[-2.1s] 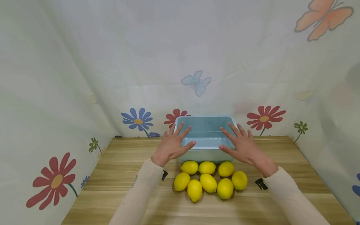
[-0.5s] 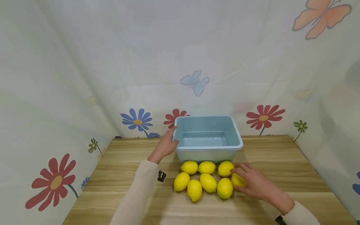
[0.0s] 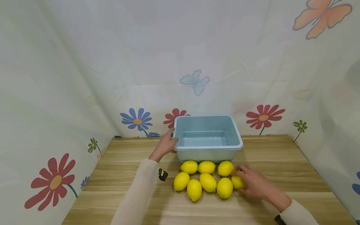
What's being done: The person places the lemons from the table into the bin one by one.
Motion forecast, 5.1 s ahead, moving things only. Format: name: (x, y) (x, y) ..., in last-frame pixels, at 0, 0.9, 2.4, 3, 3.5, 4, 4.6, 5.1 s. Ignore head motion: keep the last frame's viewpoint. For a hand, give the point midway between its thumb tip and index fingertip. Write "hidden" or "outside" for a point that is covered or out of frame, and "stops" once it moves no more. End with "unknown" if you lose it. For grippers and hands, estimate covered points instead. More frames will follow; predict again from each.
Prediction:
yellow lemon: (239, 181) (240, 182) (235, 146) (226, 129) (221, 118) (217, 118) (215, 120) (199, 141)
right hand: (229, 181) (229, 183) (226, 148) (217, 132) (214, 122) (210, 122) (209, 124) (209, 126)

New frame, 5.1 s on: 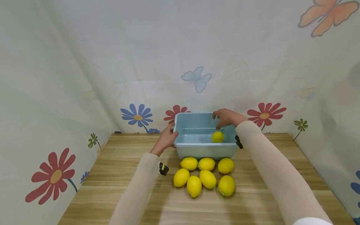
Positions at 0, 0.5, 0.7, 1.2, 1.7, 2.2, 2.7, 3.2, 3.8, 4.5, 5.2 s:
right hand: (210, 124) (210, 123) (210, 124) (208, 129) (206, 139) (209, 155) (213, 171) (216, 183) (217, 191) (217, 192) (219, 184)

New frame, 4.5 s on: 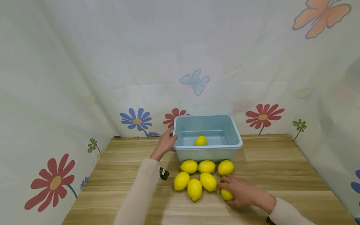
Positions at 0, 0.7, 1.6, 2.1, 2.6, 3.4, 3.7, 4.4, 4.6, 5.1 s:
yellow lemon: (227, 192) (229, 185) (230, 165) (230, 153) (227, 141) (223, 127) (220, 123) (218, 120) stops
right hand: (217, 194) (219, 186) (219, 167) (219, 155) (217, 143) (213, 130) (210, 126) stops

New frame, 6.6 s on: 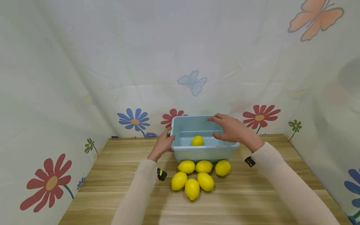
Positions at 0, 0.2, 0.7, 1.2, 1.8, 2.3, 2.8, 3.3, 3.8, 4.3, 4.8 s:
right hand: (206, 128) (205, 132) (208, 143) (209, 157) (212, 167) (213, 170) (213, 170) (213, 173) stops

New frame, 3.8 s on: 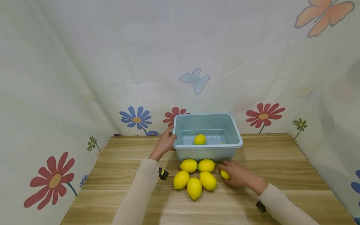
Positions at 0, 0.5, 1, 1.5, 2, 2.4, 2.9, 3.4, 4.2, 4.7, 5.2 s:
yellow lemon: (226, 173) (227, 173) (226, 171) (227, 163) (228, 150) (225, 137) (222, 129) (223, 127) (221, 120) (215, 119) (213, 117)
right hand: (217, 174) (217, 173) (216, 172) (217, 164) (217, 151) (214, 139) (213, 132) (214, 130) (213, 124) (208, 122) (207, 121)

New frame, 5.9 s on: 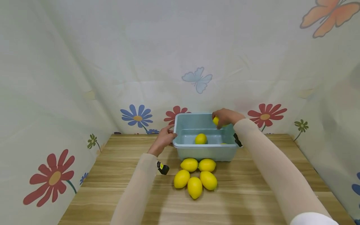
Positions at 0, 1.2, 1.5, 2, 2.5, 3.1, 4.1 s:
yellow lemon: (217, 121) (214, 139) stops
right hand: (211, 123) (212, 124) (212, 128) (210, 137) (205, 149) (200, 169) (198, 181)

